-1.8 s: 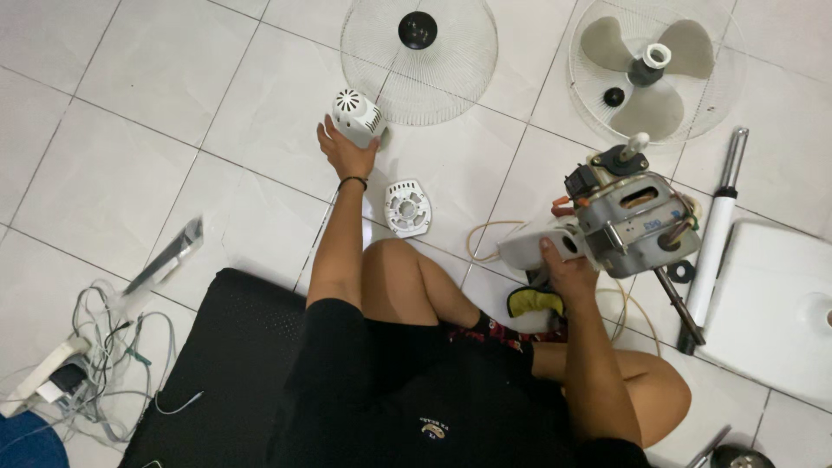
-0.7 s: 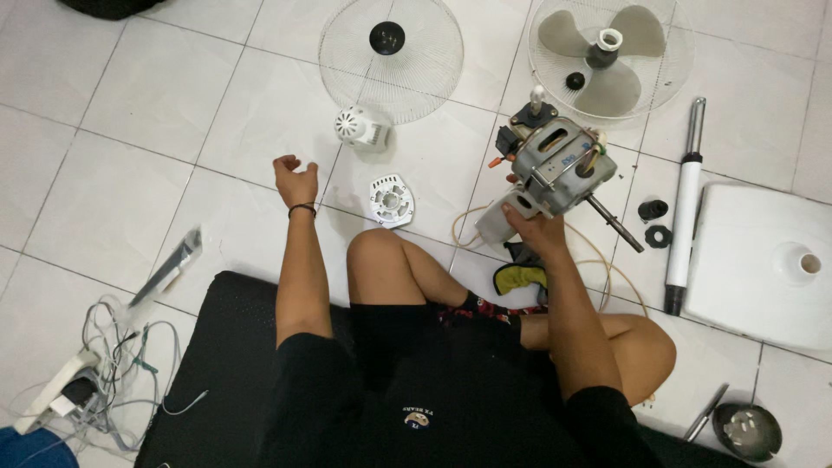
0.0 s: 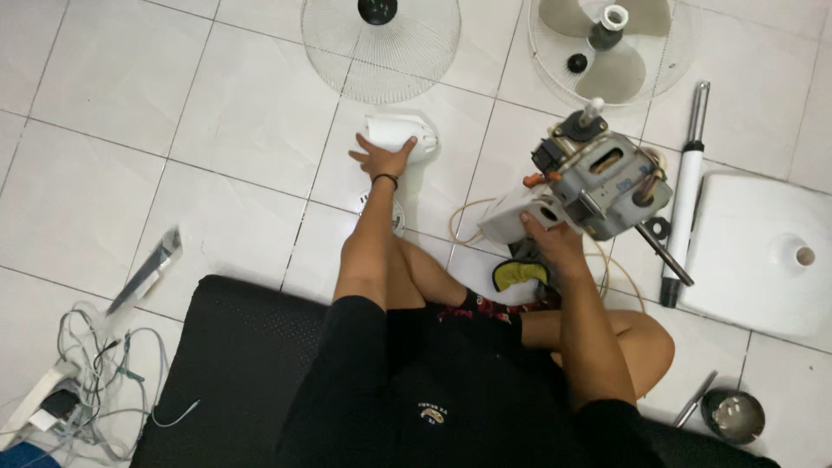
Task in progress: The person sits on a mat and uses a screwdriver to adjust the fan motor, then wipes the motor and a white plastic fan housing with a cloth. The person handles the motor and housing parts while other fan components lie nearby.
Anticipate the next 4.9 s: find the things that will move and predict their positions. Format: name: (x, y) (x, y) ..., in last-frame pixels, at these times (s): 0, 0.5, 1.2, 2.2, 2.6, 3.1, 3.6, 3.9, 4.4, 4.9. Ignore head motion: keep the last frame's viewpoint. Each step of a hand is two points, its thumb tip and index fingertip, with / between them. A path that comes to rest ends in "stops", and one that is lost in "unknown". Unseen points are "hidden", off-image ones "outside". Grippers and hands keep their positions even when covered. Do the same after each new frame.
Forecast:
white vented plastic motor housing: (400, 135) (376, 133) (431, 272) (522, 297) (519, 298) (498, 278) (418, 222) (388, 220) (349, 173) (353, 154)
fan motor with white control neck: (585, 189) (581, 196) (559, 177) (547, 176) (555, 165) (545, 157) (556, 159) (608, 132) (572, 148) (563, 158)
left hand: (415, 141)/(354, 136) (382, 141)/(343, 156) (401, 291)/(403, 222) (523, 291)/(498, 249) (520, 307)/(493, 243) (484, 291)/(462, 227) (353, 199)/(394, 176) (329, 206)/(371, 183) (311, 206)/(320, 178) (317, 189)/(327, 176)
right hand: (523, 213)/(535, 191) (520, 219)/(524, 195) (514, 216)/(522, 186) (508, 215)/(517, 182) (509, 210)/(522, 179) (504, 202)/(516, 171) (504, 203)/(520, 171) (552, 172)/(576, 154) (545, 154)/(552, 125) (525, 159)/(525, 135)

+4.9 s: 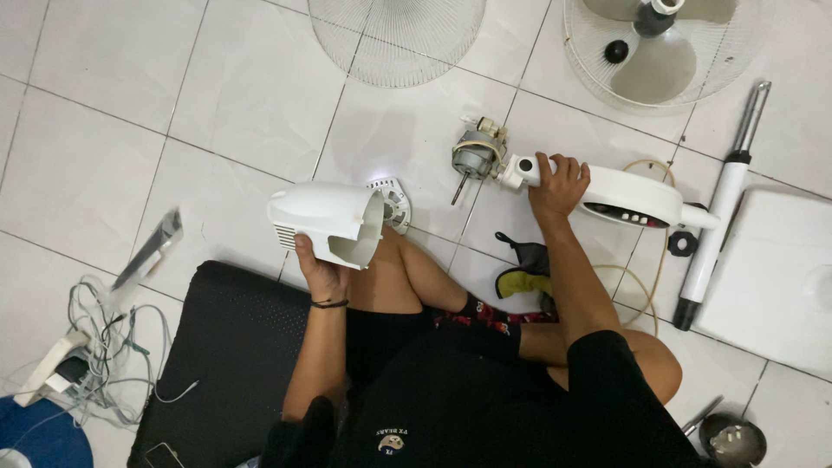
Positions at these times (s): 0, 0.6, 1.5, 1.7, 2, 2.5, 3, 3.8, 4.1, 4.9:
white vented plastic motor housing: (328, 222) (332, 219) (413, 239) (424, 248) (423, 243) (458, 258) (495, 304) (505, 328) stops
fan motor with white control neck: (578, 186) (582, 190) (579, 213) stops
grey and yellow cloth: (525, 273) (525, 273) (525, 273) (525, 273) (527, 271) (565, 280) (524, 260) (546, 272) (529, 260) (515, 240)
left hand: (297, 238)/(314, 209) (303, 231)/(316, 205) (411, 276)/(382, 214) (437, 286)/(380, 218) (440, 273)/(380, 218) (473, 299)/(432, 225) (504, 349)/(497, 272) (501, 370)/(502, 309) (504, 365)/(500, 303) (495, 366)/(502, 312)
right hand: (537, 179)/(538, 156) (538, 187)/(541, 159) (541, 279)/(556, 270) (539, 280)/(551, 271) (546, 284)/(554, 275) (575, 284)/(578, 298) (531, 341)/(531, 295) (557, 367)/(549, 332) (555, 355)/(551, 329) (560, 300)/(533, 258)

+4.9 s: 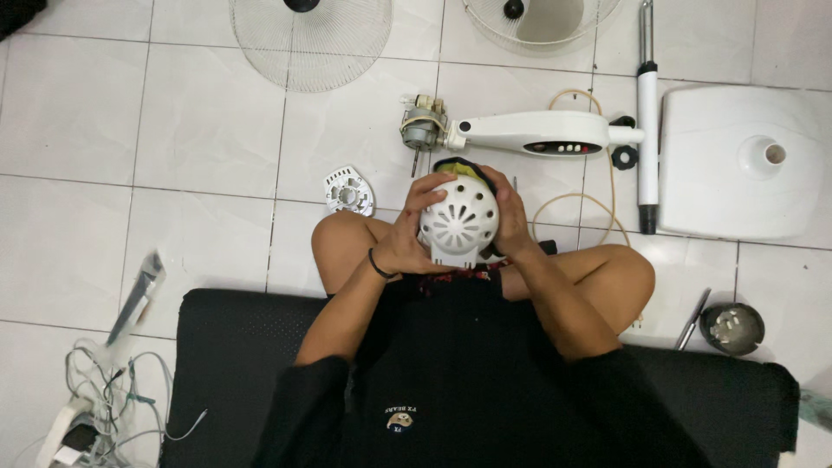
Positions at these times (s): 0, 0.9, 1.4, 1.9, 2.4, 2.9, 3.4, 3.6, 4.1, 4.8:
white vented plastic motor housing: (459, 220) (446, 184) (420, 189) (417, 197) (422, 183) (436, 220) (444, 186) (437, 171) (423, 167) (414, 180)
grey and yellow cloth: (468, 173) (492, 212) (442, 206) (436, 214) (454, 197) (473, 248) (496, 207) (488, 205) (471, 208) (507, 177)
left hand: (464, 269)/(445, 196) (432, 229)/(402, 156) (437, 198)/(418, 169) (440, 195)/(430, 170) (437, 197)/(427, 160) (415, 225)/(431, 174) (434, 226)/(397, 141) (447, 192)/(384, 158) (421, 191)/(379, 153) (427, 198)/(398, 166)
right hand: (503, 186)/(474, 163) (507, 188)/(493, 168) (450, 198)/(449, 154) (450, 199)/(447, 164) (445, 207)/(449, 169) (478, 192)/(447, 182) (483, 160)/(456, 163) (504, 163)/(500, 151) (474, 172)/(482, 125) (446, 194)/(450, 149)

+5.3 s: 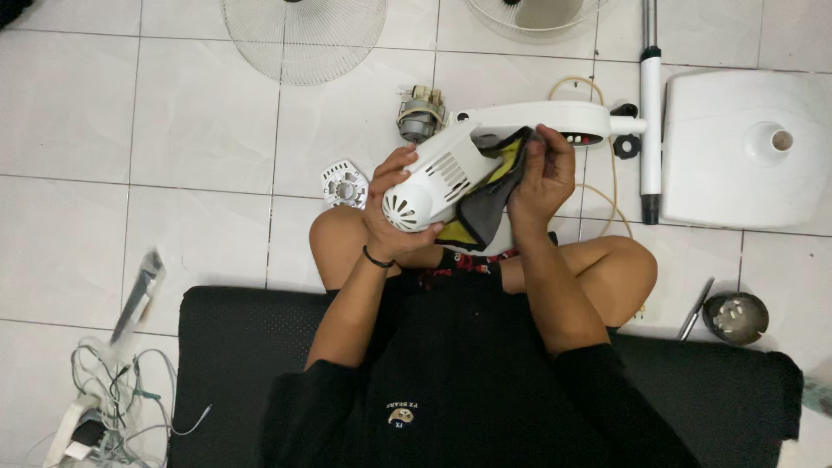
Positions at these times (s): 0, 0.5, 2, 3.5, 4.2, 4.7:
white vented plastic motor housing: (438, 179) (426, 195) (436, 203) (424, 170) (429, 185) (450, 174)
grey and yellow cloth: (491, 192) (475, 205) (493, 176) (502, 158) (469, 228) (484, 198)
left hand: (442, 221)/(408, 176) (426, 236)/(396, 188) (445, 236)/(431, 170) (428, 205)/(394, 155) (452, 216)/(431, 176) (464, 206)/(443, 178)
right hand: (536, 143)/(541, 131) (506, 159)/(499, 158) (467, 227)/(477, 175) (506, 152)/(516, 132) (462, 199)/(456, 189) (474, 197)/(478, 187)

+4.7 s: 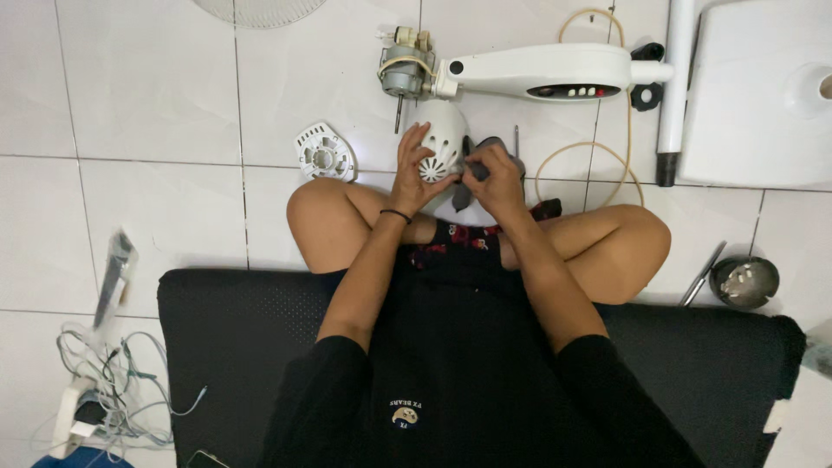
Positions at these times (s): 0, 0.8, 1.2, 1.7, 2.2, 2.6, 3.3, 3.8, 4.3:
white vented plastic motor housing: (439, 140) (436, 174) (431, 186) (433, 187) (448, 174) (442, 161) (442, 179) (431, 179) (438, 181)
grey and yellow cloth: (478, 169) (472, 186) (477, 160) (473, 160) (490, 178) (503, 165) (477, 145) (449, 151) (467, 163)
left hand: (456, 176)/(431, 148) (448, 208)/(426, 146) (450, 212)/(426, 147) (446, 214)/(428, 152) (453, 185)/(417, 147) (439, 189)/(412, 151) (445, 209)/(431, 155) (445, 204)/(421, 155) (439, 223)/(428, 156)
right hand: (467, 168)/(471, 157) (445, 140)/(437, 123) (434, 165)/(418, 130) (445, 150)/(433, 114) (497, 154)/(506, 161) (537, 149)/(523, 149) (463, 167)/(458, 149) (450, 172)/(442, 160) (475, 147)/(464, 156)

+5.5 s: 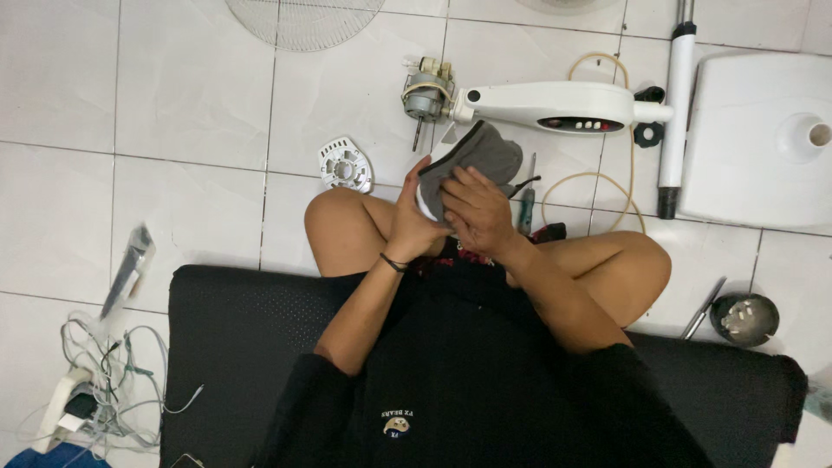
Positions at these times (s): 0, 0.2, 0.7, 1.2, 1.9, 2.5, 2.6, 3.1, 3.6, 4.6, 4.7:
white vented plastic motor housing: (435, 182) (449, 175) (436, 187) (445, 201) (447, 178) (453, 165) (452, 170) (449, 171) (453, 174) stops
grey and yellow cloth: (473, 164) (492, 142) (476, 157) (478, 151) (479, 184) (482, 170) (482, 171) (481, 166) (480, 164) (485, 171) (486, 172)
left hand: (467, 222)/(432, 155) (464, 222)/(428, 159) (464, 222)/(437, 164) (458, 230)/(434, 169) (431, 213)/(440, 168) (437, 217)/(444, 168) (438, 206)/(446, 164) (444, 224)/(443, 169) (443, 227)/(447, 167) (443, 216)/(447, 163) (445, 216)/(448, 161)
right hand: (455, 203)/(452, 189) (478, 166)/(478, 150) (456, 202)/(453, 185) (463, 199)/(459, 187) (470, 184)/(466, 171) (459, 198)/(449, 195) (459, 195)/(450, 189) (459, 195)/(456, 195) (471, 178)/(468, 171) (476, 185)/(476, 175) (476, 187)/(482, 183)

